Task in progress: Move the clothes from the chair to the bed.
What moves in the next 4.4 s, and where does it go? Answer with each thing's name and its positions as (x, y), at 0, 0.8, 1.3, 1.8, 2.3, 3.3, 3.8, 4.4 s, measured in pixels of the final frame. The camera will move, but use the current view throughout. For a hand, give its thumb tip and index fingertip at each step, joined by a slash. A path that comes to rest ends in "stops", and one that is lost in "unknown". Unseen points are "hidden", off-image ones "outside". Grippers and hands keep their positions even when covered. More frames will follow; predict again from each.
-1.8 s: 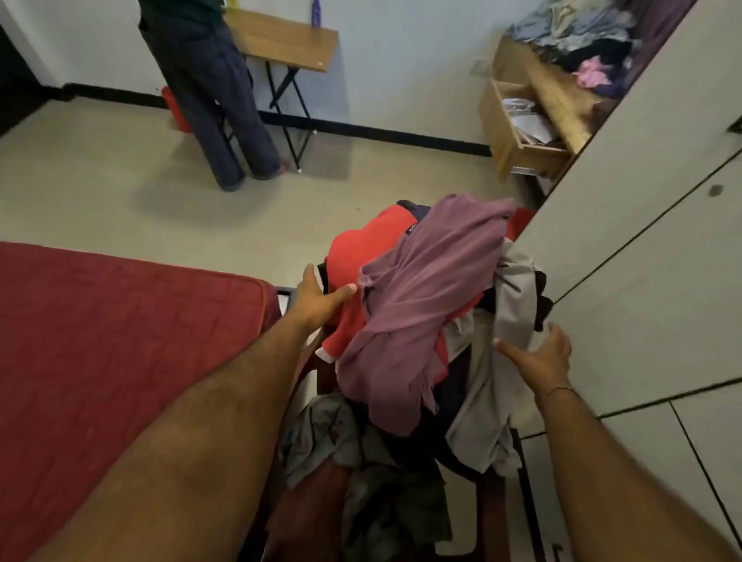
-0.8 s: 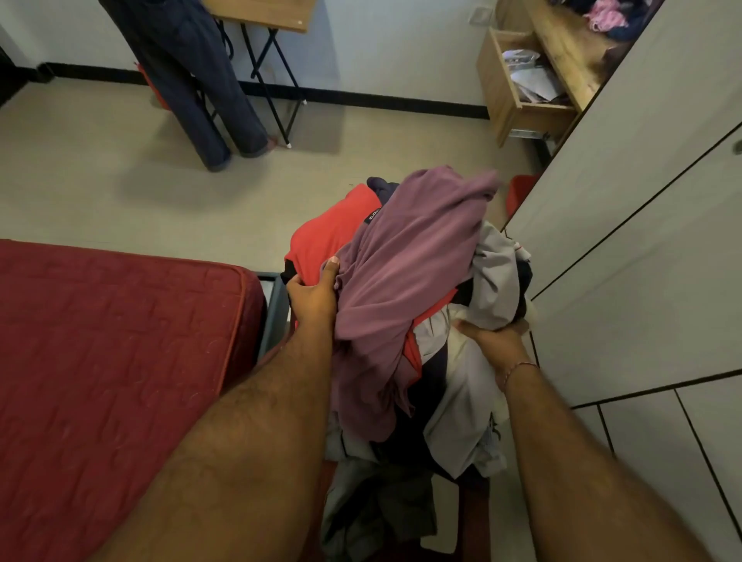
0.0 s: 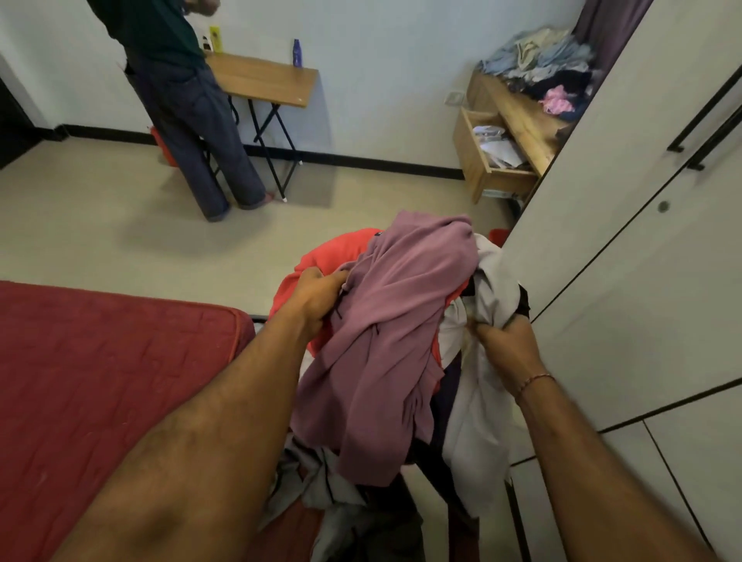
pile of mixed clothes: (400, 342) (26, 211) hidden outside stops
gray pants: (348, 510) (348, 510) (327, 527) (307, 544) (288, 560) (209, 549) hidden hidden
left hand: (357, 280)/(363, 277) outside unknown
right hand: (470, 322)/(480, 308) (118, 22)/outside unknown

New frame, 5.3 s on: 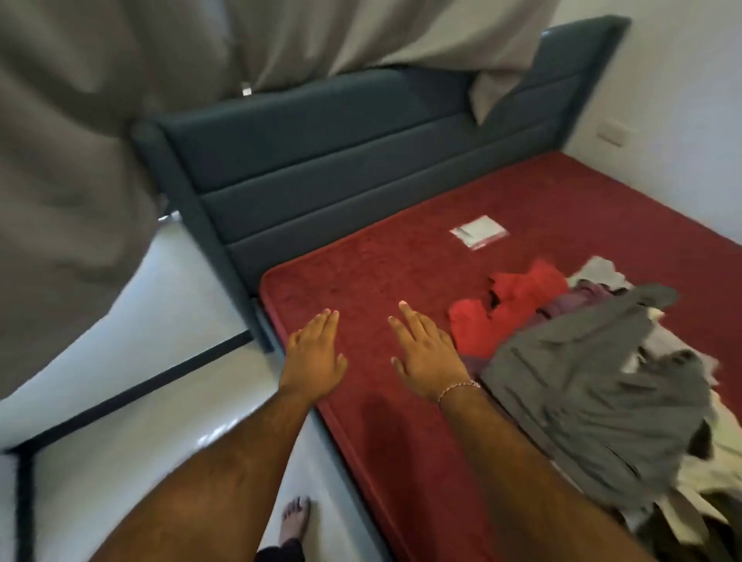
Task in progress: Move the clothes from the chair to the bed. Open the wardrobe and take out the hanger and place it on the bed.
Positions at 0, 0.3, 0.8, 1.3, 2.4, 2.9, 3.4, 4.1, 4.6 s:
left hand: (342, 360)/(333, 316) (173, 376)/(140, 340) outside unknown
right hand: (394, 361)/(393, 318) (209, 356)/(193, 315) outside unknown

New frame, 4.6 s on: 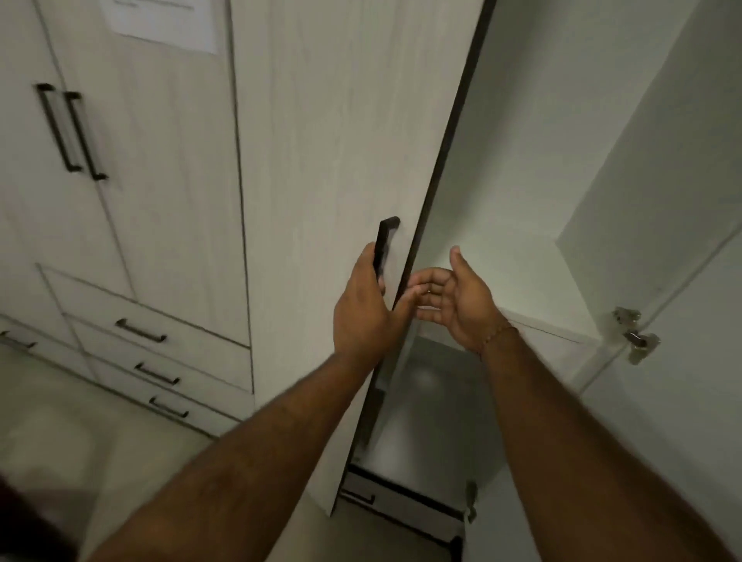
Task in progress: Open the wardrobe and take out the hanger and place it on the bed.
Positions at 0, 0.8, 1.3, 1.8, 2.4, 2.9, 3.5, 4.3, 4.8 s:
left wardrobe door: (336, 220) (193, 228) (149, 207) stops
bunch of colorful hangers: hidden (364, 211) (364, 211) (364, 211) (360, 209) (362, 211) (381, 206) (333, 240) (241, 387)
peach plastic hanger: hidden hidden hidden hidden (370, 202) (379, 204) (402, 206) (366, 232) (277, 350)
left hand: (420, 285)/(379, 242) (133, 329)/(8, 257) (255, 279)/(230, 219) (339, 241)/(337, 225) (329, 214)/(340, 205) (324, 210)/(331, 210) (309, 207)/(320, 204) (299, 284)/(290, 279) (216, 505)/(185, 482)
right hand: (453, 248)/(408, 282) (162, 290)/(135, 303) (233, 248)/(226, 247) (403, 241)/(392, 221) (382, 227)/(362, 217) (378, 226)/(372, 226) (371, 230)/(375, 231) (316, 283)/(322, 275) (236, 475)/(231, 457)

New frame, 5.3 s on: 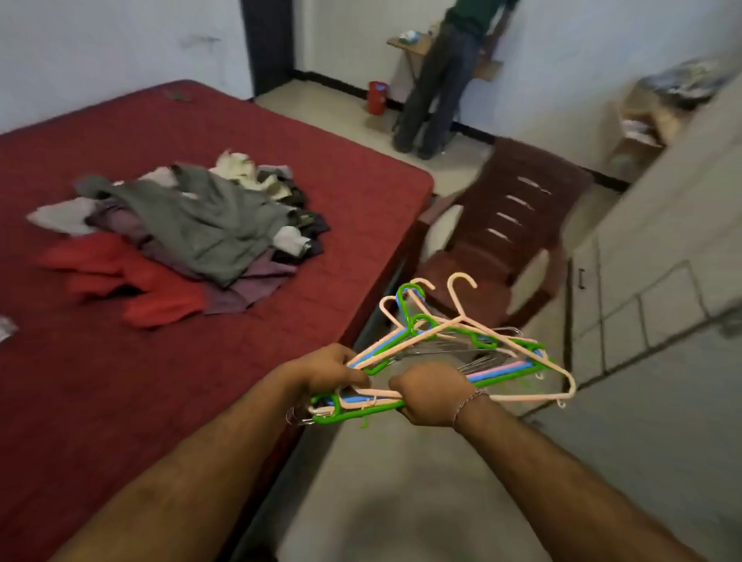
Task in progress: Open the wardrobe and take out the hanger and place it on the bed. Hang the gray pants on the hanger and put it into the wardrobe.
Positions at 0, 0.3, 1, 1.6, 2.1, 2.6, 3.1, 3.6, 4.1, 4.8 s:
gray pants: (203, 220) (203, 220) (203, 220) (203, 220) (203, 220) (207, 209) (198, 190) (148, 151) (21, 153) (16, 146)
bunch of colorful hangers: (423, 359) (245, 337) (81, 375) (108, 359) stops
peach plastic hanger: (461, 359) (286, 324) (98, 350) (115, 328) stops
left hand: (367, 388)/(361, 388) (174, 370)/(166, 373) (98, 384)/(73, 433) (167, 346)/(165, 354) (187, 272)/(169, 279) (220, 280)/(199, 285) (207, 212)/(209, 208) (40, 17)/outside outside outside
right hand: (397, 401)/(399, 394) (221, 366)/(223, 363) (117, 337)/(82, 344) (223, 293)/(208, 282) (235, 273)/(219, 268) (231, 265)/(214, 262) (231, 222)/(209, 209) (174, 156)/(175, 146) (129, 114)/(112, 116) outside

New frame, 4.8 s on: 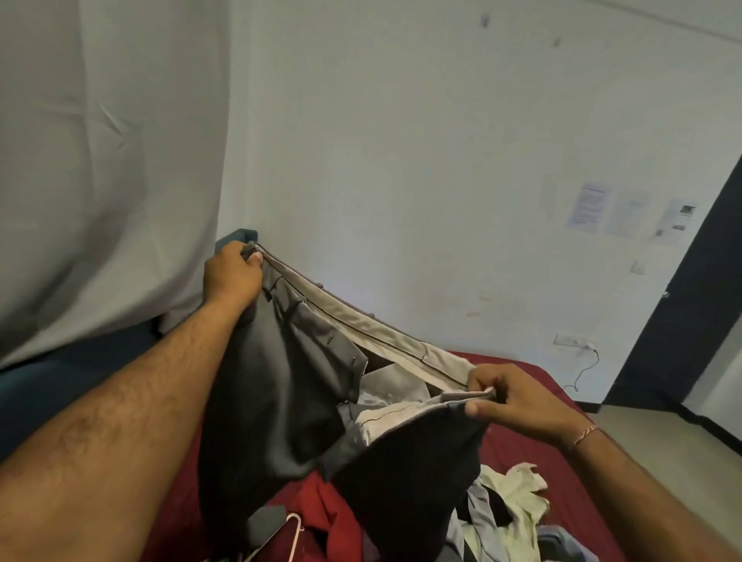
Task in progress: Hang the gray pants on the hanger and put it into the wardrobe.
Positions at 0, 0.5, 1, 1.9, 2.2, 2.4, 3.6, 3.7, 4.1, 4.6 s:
gray pants: (336, 429) (410, 436) (440, 460) (468, 306) (525, 207) (549, 167) (467, 346) (456, 419) outside outside
left hand: (256, 253)/(251, 258) (316, 312)/(322, 318) (483, 339)/(476, 348) (515, 203)/(518, 185) outside/(639, 23) outside (465, 334)/(467, 339) (447, 439)/(449, 441) outside outside
right hand: (456, 405)/(480, 413) (528, 359)/(533, 357) (488, 339)/(488, 335) (607, 212)/(597, 200) outside outside (549, 347)/(551, 332) (536, 443)/(535, 426) outside outside

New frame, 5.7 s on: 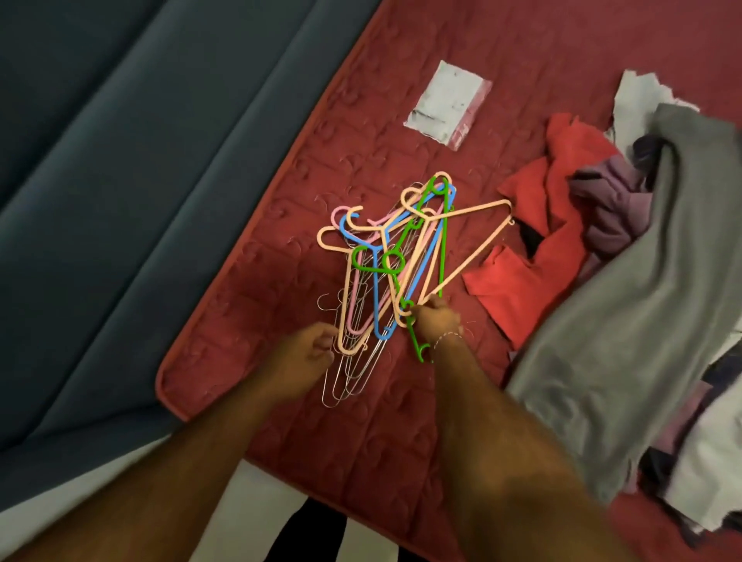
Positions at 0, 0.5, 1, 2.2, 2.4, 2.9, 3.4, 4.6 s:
gray pants: (643, 313) (643, 313) (643, 313) (587, 381) (589, 383) (594, 389) (651, 367) outside
peach plastic hanger: (450, 243) (447, 252) (500, 335) outside (647, 552) (634, 541) (732, 525) hidden
left hand: (323, 359)/(333, 337) (360, 354)/(368, 336) (423, 369)/(425, 363) (465, 494)/(465, 478) (466, 484)/(468, 471) (463, 460)/(467, 442) (524, 405)/(526, 395) outside
right hand: (406, 304)/(424, 294) (413, 314)/(419, 299) (449, 363)/(474, 347) (566, 497)/(561, 493) (566, 499)/(562, 495) (560, 522)/(570, 511) (611, 558)/(624, 537) outside

